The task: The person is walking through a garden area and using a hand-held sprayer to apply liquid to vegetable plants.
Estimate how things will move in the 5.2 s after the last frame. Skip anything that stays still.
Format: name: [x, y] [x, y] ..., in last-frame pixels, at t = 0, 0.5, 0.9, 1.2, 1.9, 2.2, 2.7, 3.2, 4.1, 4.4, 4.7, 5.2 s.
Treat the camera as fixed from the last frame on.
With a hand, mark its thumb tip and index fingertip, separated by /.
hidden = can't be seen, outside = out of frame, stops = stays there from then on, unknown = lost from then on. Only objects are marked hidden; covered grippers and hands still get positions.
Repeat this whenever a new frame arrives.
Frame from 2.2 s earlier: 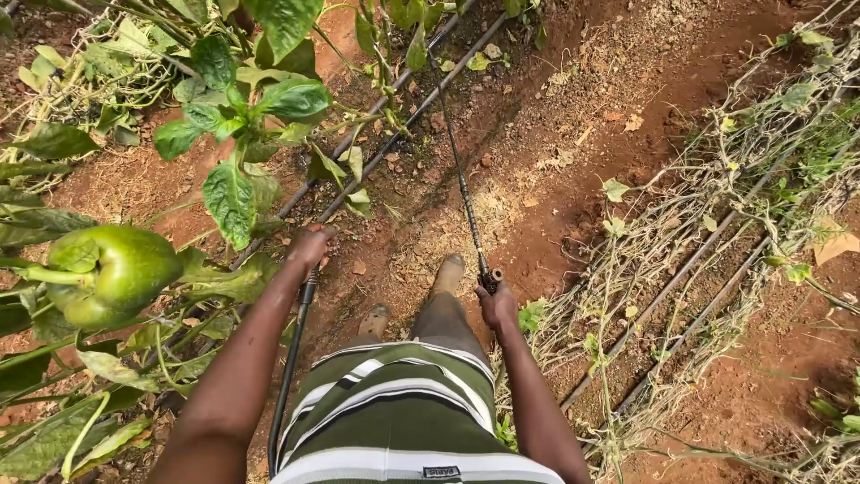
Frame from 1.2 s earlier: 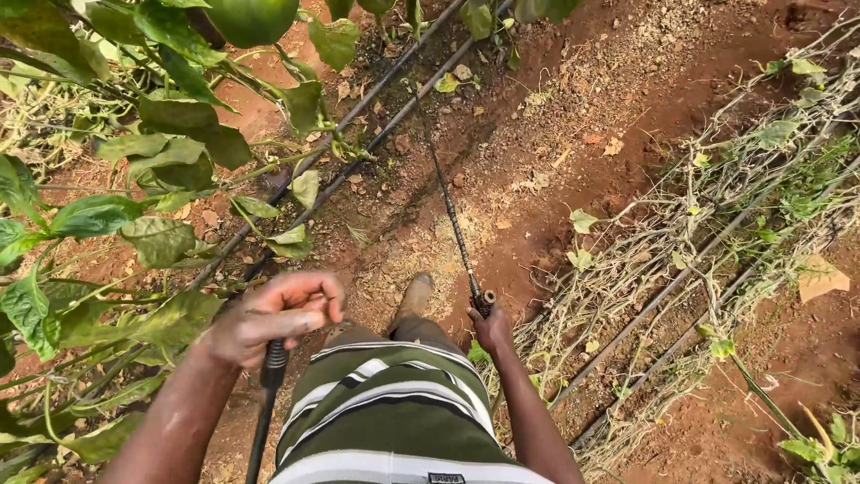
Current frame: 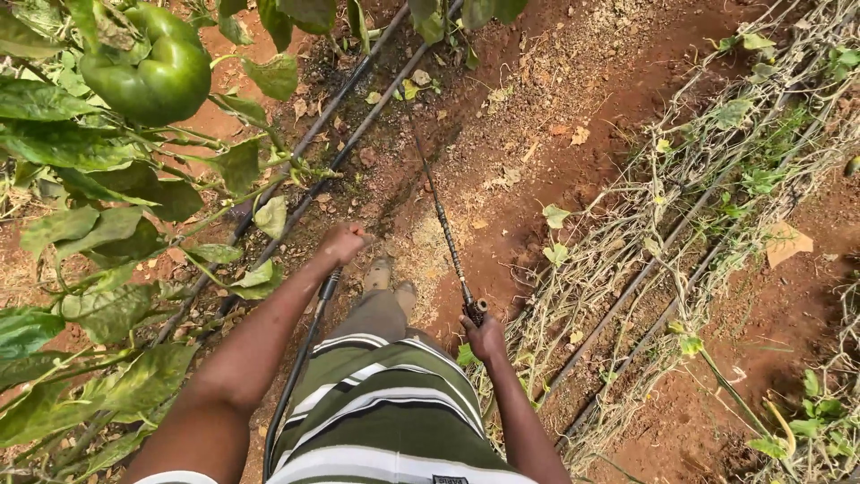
black spray wand: [441, 212] [473, 196] [470, 180] [477, 194] [476, 199] [485, 191] [481, 190] [462, 183] [594, 59] [609, 50] [619, 38] [624, 33]
black sprayer pump lever: [304, 350] [281, 350] [304, 312] [278, 341] [268, 332] [306, 313] [317, 304] [368, 273] [460, 153] [473, 133] [443, 174] [493, 160]
left hand: [372, 238]/[366, 245] [355, 266]/[364, 266] [364, 213]/[358, 217] [349, 263]/[356, 271] [338, 237]/[341, 249] [384, 198]/[378, 205] [382, 195]/[383, 199] [437, 161]/[427, 170] [532, 69]/[520, 81] [546, 64]/[539, 56] [498, 88]/[491, 90] [581, 61]/[548, 74]
right hand: [456, 318]/[469, 324] [480, 303]/[486, 311] [475, 288]/[480, 299] [485, 299]/[491, 309] [486, 310]/[491, 315] [494, 296]/[503, 299] [499, 289]/[511, 298] [516, 273]/[522, 272] [596, 166]/[603, 172] [624, 151]/[637, 155] [638, 136]/[644, 149] [661, 127]/[665, 138]

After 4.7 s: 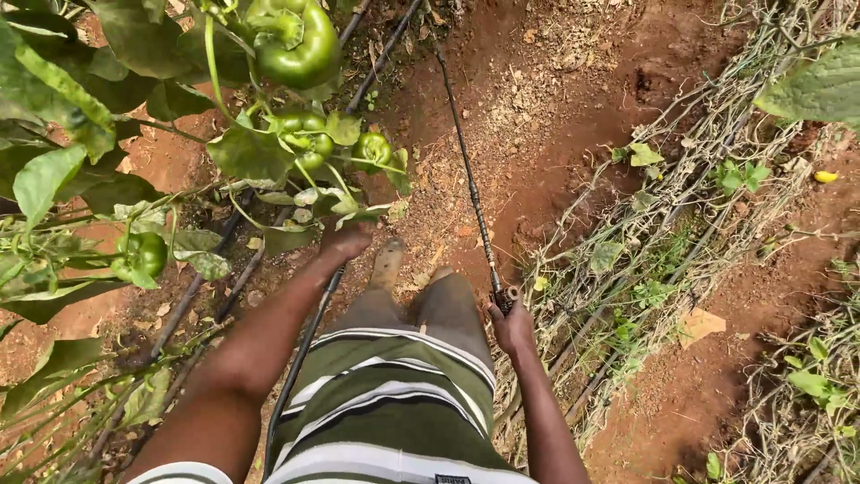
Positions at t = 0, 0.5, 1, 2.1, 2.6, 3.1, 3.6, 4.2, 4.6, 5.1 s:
black spray wand: [474, 194] [486, 178] [497, 169] [499, 170] [450, 188] [443, 173] [443, 177] [442, 171] [441, 183] [455, 179]
black sprayer pump lever: [305, 343] [358, 320] [391, 328] [384, 325] [397, 322] [393, 317] [409, 367] [400, 350] [395, 321] [432, 352]
left hand: [364, 238]/[360, 236] [447, 206]/[423, 207] [468, 211]/[457, 209] [439, 208]/[437, 207] [469, 181]/[455, 193] [434, 166]/[432, 178] [462, 238]/[455, 248] [446, 203]/[442, 216] [448, 179]/[438, 190] [500, 204]/[487, 215]
right hand: [489, 305]/[504, 306] [520, 284]/[534, 280] [528, 281]/[541, 278] [534, 279]/[553, 274] [514, 277]/[524, 268] [506, 262]/[519, 260] [506, 258]/[520, 256] [508, 265]/[519, 263] [510, 270]/[522, 270] [521, 267]/[532, 266]

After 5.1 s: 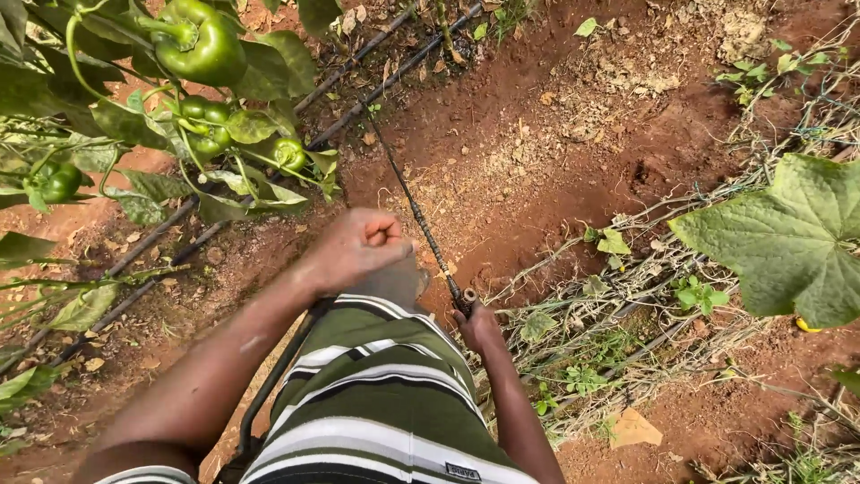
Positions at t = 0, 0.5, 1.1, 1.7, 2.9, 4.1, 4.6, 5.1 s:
black spray wand: [418, 214] [419, 200] [555, 115] [598, 62] [619, 61] [608, 64] [553, 87] [528, 99]
black sprayer pump lever: [282, 363] [312, 279] [328, 205] [385, 193] [443, 155] [438, 164] [482, 104] [429, 134]
left hand: [405, 251]/[389, 256] [386, 157]/[389, 166] [434, 112]/[420, 120] [469, 92]/[465, 96] [533, 51]/[522, 63] [529, 67]/[517, 76] [570, 12]/[565, 31] [514, 23]/[507, 36]
right hand: [449, 315]/[464, 318] [455, 316]/[475, 310] [526, 225]/[531, 241] [576, 189]/[584, 200] [599, 186]/[609, 196] [590, 191]/[600, 198] [576, 197]/[590, 201] [562, 217]/[573, 221]

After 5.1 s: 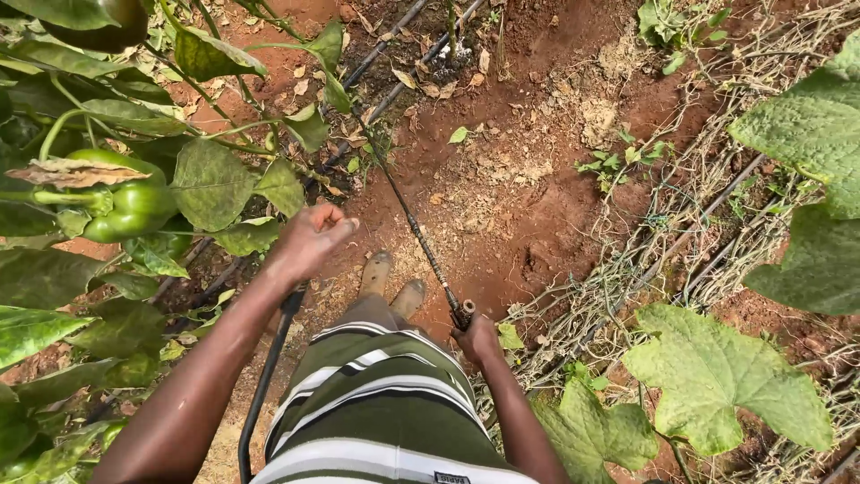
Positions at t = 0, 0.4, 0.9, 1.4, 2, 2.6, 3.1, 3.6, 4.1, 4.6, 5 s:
black spray wand: [411, 219] [413, 206] [421, 210] [432, 217] [429, 218] [463, 202] [511, 128] [535, 96] [530, 90] [545, 90] [541, 95]
black sprayer pump lever: [271, 358] [299, 335] [274, 392] [300, 335] [302, 311] [313, 286] [386, 242] [412, 259] [431, 246] [446, 231] [406, 237]
left hand: [346, 226]/[344, 235] [384, 219]/[370, 226] [371, 280]/[357, 279] [371, 227]/[370, 230] [386, 211]/[379, 217] [398, 191]/[397, 198] [449, 184]/[448, 191] [479, 122]/[468, 133] [489, 108]/[481, 120] [494, 116]/[498, 130] [457, 124]/[455, 137]
right hand: [454, 331]/[467, 328] [449, 325]/[463, 325] [455, 329]/[464, 331] [464, 341]/[474, 337] [462, 343]/[472, 337] [481, 320]/[495, 321] [513, 256]/[527, 254] [551, 207]/[561, 208] [554, 201]/[560, 206] [564, 210]/[570, 212] [562, 207]/[567, 209]

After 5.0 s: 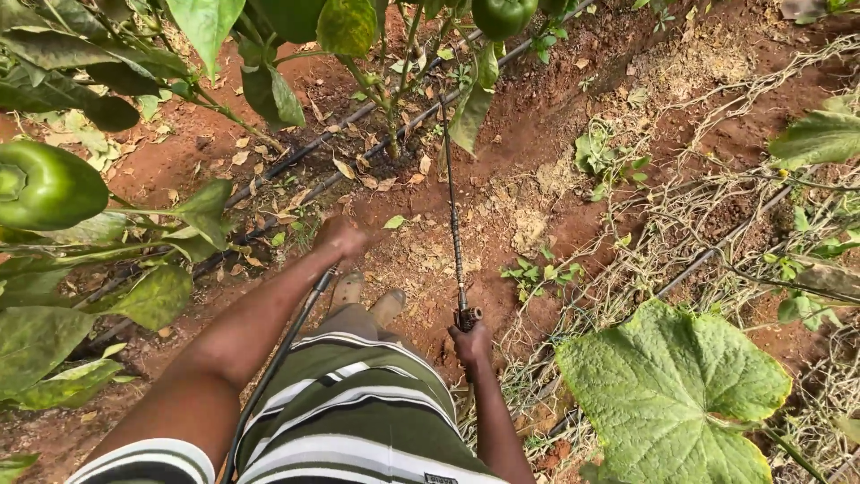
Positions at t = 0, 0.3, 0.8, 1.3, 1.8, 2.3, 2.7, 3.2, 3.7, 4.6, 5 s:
black spray wand: [453, 218] [451, 222] [444, 225] [433, 230] [487, 203] [515, 198] [509, 208] [511, 212] [521, 205] [531, 197] [565, 146]
black sprayer pump lever: [284, 347] [230, 376] [253, 333] [249, 311] [272, 290] [347, 276] [384, 276] [391, 267] [368, 274] [385, 231] [406, 177]
left hand: [359, 240]/[358, 250] [326, 247]/[327, 259] [334, 229]/[337, 239] [340, 234]/[340, 235] [350, 226]/[331, 240] [430, 186]/[421, 194] [473, 180]/[460, 191] [475, 178]/[468, 191] [452, 191]/[443, 194] [470, 158]/[471, 161] [493, 97]/[481, 104]
right hand: [456, 327]/[461, 329] [453, 337]/[460, 338] [438, 343]/[448, 343] [429, 344]/[436, 347] [462, 306]/[475, 314] [491, 307]/[498, 312] [490, 320]/[498, 321] [498, 325]/[504, 327] [509, 317]/[513, 322] [528, 298]/[528, 300] [563, 235]/[565, 238]

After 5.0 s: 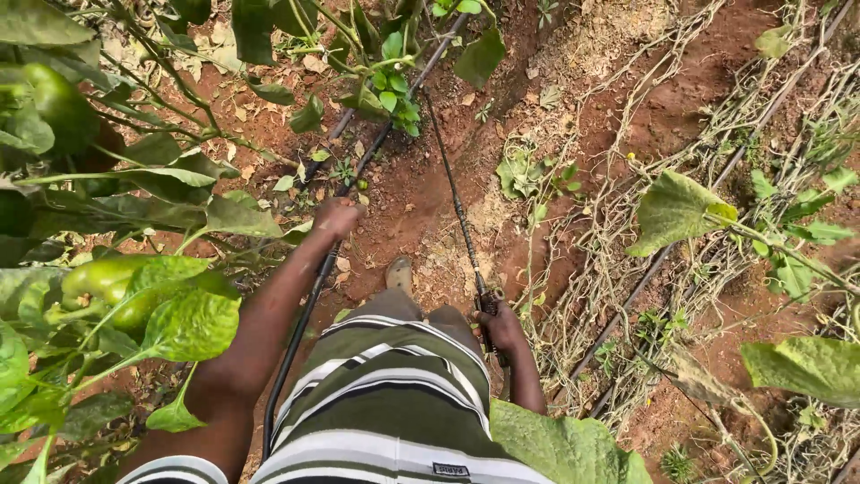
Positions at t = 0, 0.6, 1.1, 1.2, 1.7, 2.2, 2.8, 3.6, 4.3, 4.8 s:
black spray wand: [462, 218] [463, 159] [462, 153] [465, 155] [487, 147] [500, 140] [499, 159] [476, 161] [486, 151] [536, 125]
black sprayer pump lever: [301, 329] [307, 311] [336, 299] [356, 286] [394, 294] [455, 264] [429, 258] [377, 283] [379, 268] [469, 225]
left hand: [366, 209]/[356, 221] [345, 196]/[342, 208] [372, 175]/[371, 182] [401, 164]/[400, 173] [429, 164]/[427, 172] [514, 149]/[508, 161] [480, 168]/[473, 176] [414, 162]/[418, 167] [432, 149]/[422, 157] [521, 188]/[508, 190]
right hand: [483, 314]/[489, 311] [490, 257]/[497, 260] [502, 254]/[509, 250] [500, 259]/[506, 249] [531, 239]/[544, 243] [552, 247]/[563, 242] [556, 265]/[564, 260] [533, 262]/[543, 260] [533, 254]/[544, 252] [550, 234]/[560, 242]

